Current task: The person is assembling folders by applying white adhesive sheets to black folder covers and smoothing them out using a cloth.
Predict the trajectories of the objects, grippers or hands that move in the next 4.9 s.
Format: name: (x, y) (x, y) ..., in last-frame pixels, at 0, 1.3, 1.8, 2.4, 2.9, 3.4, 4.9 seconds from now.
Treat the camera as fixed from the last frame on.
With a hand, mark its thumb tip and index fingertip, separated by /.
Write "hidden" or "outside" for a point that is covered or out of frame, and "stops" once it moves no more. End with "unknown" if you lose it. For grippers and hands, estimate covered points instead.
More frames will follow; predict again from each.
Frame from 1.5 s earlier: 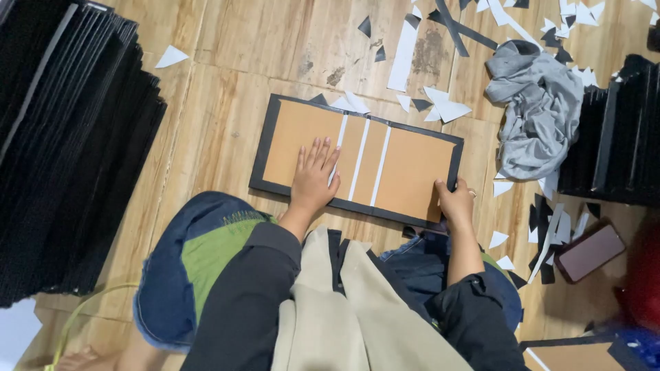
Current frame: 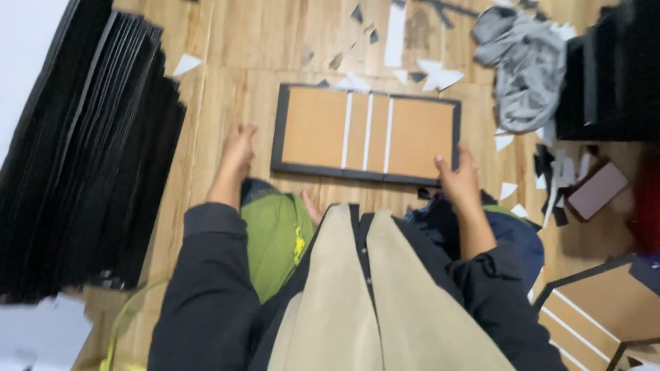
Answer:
black-edged brown cardboard folder cover: (366, 134) (363, 136) (364, 141) (363, 141) (364, 141) (358, 144) (360, 146)
left hand: (255, 123)/(242, 123) (283, 143)/(270, 143) (289, 152)/(270, 146) (285, 153)/(266, 146) (279, 142)/(265, 147) (277, 142)/(267, 124) (390, 125)/(392, 101)
right hand: (439, 156)/(460, 145) (433, 150)/(460, 157) (428, 154)/(460, 157) (436, 157)/(459, 156) (440, 155)/(458, 155) (433, 157)/(465, 147) (488, 109)/(520, 93)

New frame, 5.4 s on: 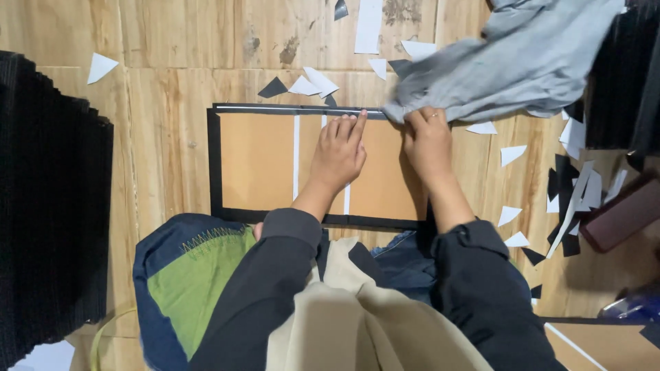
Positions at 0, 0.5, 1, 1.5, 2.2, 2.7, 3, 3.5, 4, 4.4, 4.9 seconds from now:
grey cloth: (516, 64) (506, 67) (511, 66) (513, 66) (512, 67) (506, 71) (508, 67) (494, 80) (498, 82) stops
right hand: (409, 127)/(408, 123) (392, 132)/(391, 126) (403, 117)/(409, 119) (409, 115)/(412, 119) (426, 119)/(429, 123) (385, 124)/(381, 111) (378, 119)/(376, 120) (375, 136)/(371, 129) (377, 131)/(372, 125) (388, 122)/(384, 116) (373, 144)/(374, 142)

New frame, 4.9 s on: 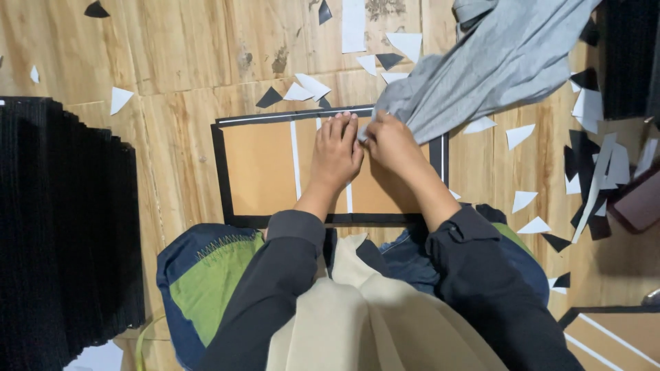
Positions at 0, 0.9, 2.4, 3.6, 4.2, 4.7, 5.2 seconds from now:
grey cloth: (490, 64) (508, 45) (495, 50) (517, 48) (504, 50) stops
left hand: (357, 144)/(356, 118) (355, 144)/(353, 121) (352, 142)/(352, 120) (280, 176)/(243, 152) (280, 174)/(244, 151) (293, 157)/(271, 134) (397, 46)/(401, 23)
right hand: (370, 140)/(371, 138) (421, 113)/(425, 103) (353, 206)/(386, 138) (479, 121)/(499, 117) (373, 156)/(388, 133) (372, 156)/(385, 135) (374, 153)/(388, 129)

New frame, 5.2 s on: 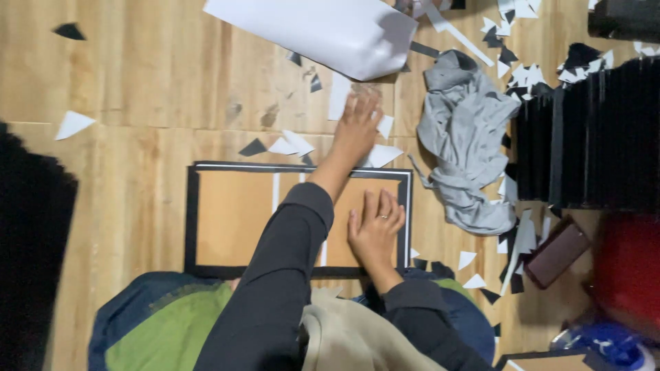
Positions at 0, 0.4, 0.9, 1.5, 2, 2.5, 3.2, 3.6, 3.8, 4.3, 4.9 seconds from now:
white adhesive sheet: (315, 29) (340, 29) (334, 135) (271, 326) (282, 285) outside (283, 350) (287, 261) (275, 253) (270, 241) (282, 230)
left hand: (375, 124)/(381, 108) (350, 98)/(358, 69) (345, 201)/(355, 181) (338, 294)/(334, 265) (276, 219)/(276, 213) (181, 238)/(185, 225) (125, 241)/(129, 222) (186, 226)/(194, 197) (178, 224)/(184, 192) (178, 219)/(183, 185) (187, 220)/(190, 197)
right hand: (354, 212)/(369, 193) (355, 207)/(370, 188) (362, 211)/(399, 194) (354, 245)/(364, 244) (347, 305)/(320, 301) outside (486, 239)/(526, 242) (417, 214)/(412, 207) (407, 213)/(401, 204) (394, 209)/(389, 198) (396, 209)/(394, 195)

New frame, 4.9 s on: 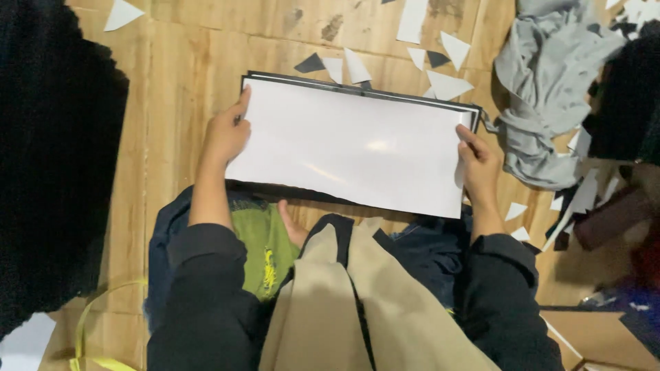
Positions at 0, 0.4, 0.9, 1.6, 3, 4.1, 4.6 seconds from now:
grey cloth: (547, 88) (547, 88) (547, 88) (547, 88) (542, 85) (442, 113) (508, 119)
left hand: (247, 126)/(250, 104) (250, 128)/(252, 98) (251, 127)/(256, 97) (249, 128)/(250, 93) (306, 145)/(267, 121) stops
right hand: (461, 146)/(462, 129) (461, 144)/(465, 127) (463, 144)/(467, 127) (465, 144)/(469, 126) (498, 165)/(519, 155) (386, 176)/(389, 153) (530, 145)/(532, 132)

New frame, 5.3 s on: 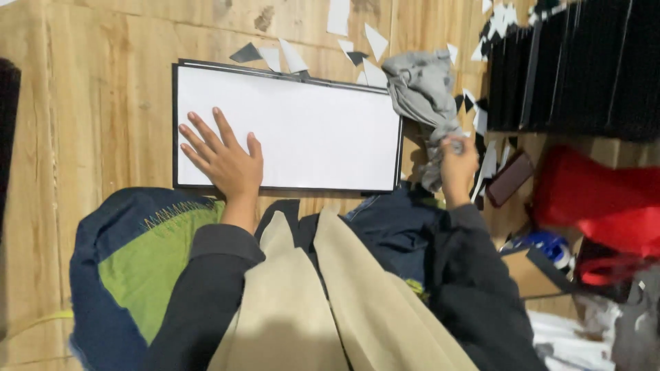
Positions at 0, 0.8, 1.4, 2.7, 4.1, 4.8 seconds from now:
grey cloth: (428, 108) (402, 106) (359, 98) (390, 105) (553, 161) (328, 132)
left hand: (248, 137)/(215, 109) (248, 135)/(215, 107) (212, 119)/(187, 93) (222, 121)/(180, 96) (230, 126)/(174, 84) (221, 131)/(176, 91)
right hand: (445, 142)/(450, 138) (339, 150)/(335, 137) (285, 109)/(275, 82) (354, 110)/(349, 82) (541, 107)/(542, 112) (293, 155)/(295, 125)

